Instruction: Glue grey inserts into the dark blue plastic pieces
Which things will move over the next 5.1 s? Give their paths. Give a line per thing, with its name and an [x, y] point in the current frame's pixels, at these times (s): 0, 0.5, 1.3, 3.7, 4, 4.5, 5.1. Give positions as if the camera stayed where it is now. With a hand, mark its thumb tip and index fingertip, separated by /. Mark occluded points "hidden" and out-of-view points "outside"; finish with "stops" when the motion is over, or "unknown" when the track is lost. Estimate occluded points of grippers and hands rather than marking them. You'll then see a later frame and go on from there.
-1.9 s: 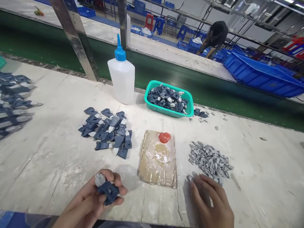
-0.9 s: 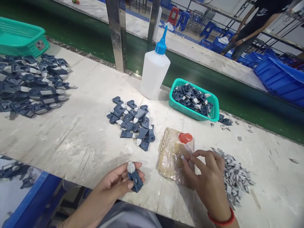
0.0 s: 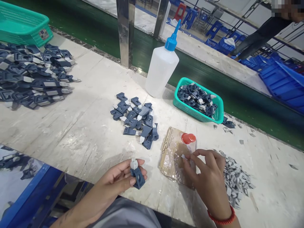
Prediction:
dark blue plastic piece with white tip: [137, 175] [147, 178] [147, 178] hidden hidden hidden hidden
small grey insert: [183, 156] [187, 158] [152, 180] hidden hidden hidden hidden
dark blue plastic piece with white tip: hidden hidden hidden [116, 114] [108, 117] [98, 130] [129, 177]
left hand: [136, 175]/[140, 162] [147, 179]/[150, 169] [148, 179]/[153, 174] [120, 116]/[114, 113] [111, 122]/[108, 115] [109, 134]/[101, 135] [132, 168]/[131, 157]
right hand: [186, 159]/[189, 159] [190, 161]/[192, 161] [158, 183]/[159, 179] [213, 193]/[211, 185] [211, 187]/[212, 180] [211, 195]/[203, 183] [216, 181]/[214, 177]

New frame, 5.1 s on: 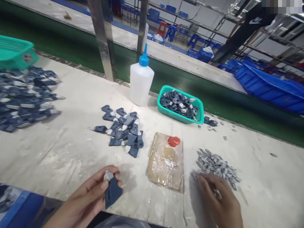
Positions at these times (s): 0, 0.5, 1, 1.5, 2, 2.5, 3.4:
dark blue plastic piece with white tip: [112, 189] [112, 188] [113, 194] [114, 189] [121, 192] [130, 190] [132, 188]
small grey insert: [195, 175] [194, 174] [172, 161] [169, 160] [171, 160] [178, 158] [140, 191]
left hand: [114, 179]/[115, 168] [113, 171]/[119, 165] [111, 188]/[121, 167] [112, 184]/[116, 173] [120, 186]/[124, 179] [128, 185]/[133, 179] [132, 185]/[134, 183]
right hand: [202, 181]/[202, 178] [197, 179]/[198, 176] [175, 163]/[175, 161] [172, 163]/[173, 161] [173, 162]/[173, 160] [178, 162]/[180, 158] [144, 195]/[145, 191]

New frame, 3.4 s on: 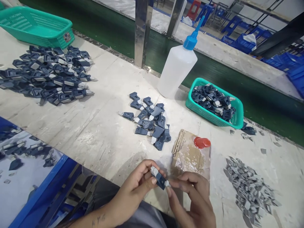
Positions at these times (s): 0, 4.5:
dark blue plastic piece with white tip: [159, 178] [98, 85]
right hand: [170, 188]/[172, 185] [202, 160]/[202, 158]

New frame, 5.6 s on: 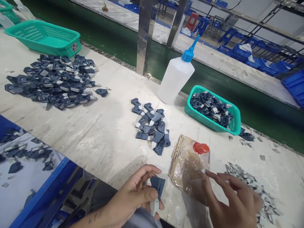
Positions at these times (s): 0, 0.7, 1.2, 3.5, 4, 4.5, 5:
dark blue plastic piece with white tip: [156, 192] [152, 186] [151, 177] hidden hidden [81, 105] [81, 105]
small grey insert: [203, 171] [215, 182] hidden hidden hidden hidden hidden
dark blue plastic piece with white tip: [143, 136] [143, 136] [143, 136] [143, 136] [143, 136] [142, 137] [137, 149]
left hand: [162, 190]/[160, 174] [143, 178]/[159, 186] [150, 171]/[157, 175] unknown
right hand: [205, 175]/[209, 173] [213, 185]/[218, 182] unknown

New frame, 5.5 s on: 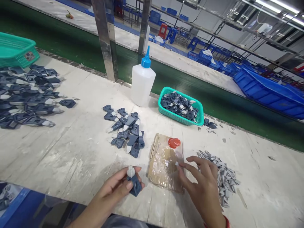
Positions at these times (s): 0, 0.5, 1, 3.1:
dark blue plastic piece with white tip: [134, 182] [133, 180] [134, 180] [132, 196]
small grey insert: [177, 163] [170, 162] [176, 161] hidden
left hand: [133, 178]/[136, 169] [130, 179]/[136, 167] [131, 178]/[137, 168] [137, 199]/[142, 193]
right hand: [182, 167]/[181, 165] [174, 165]/[174, 163] [178, 164]/[180, 162] unknown

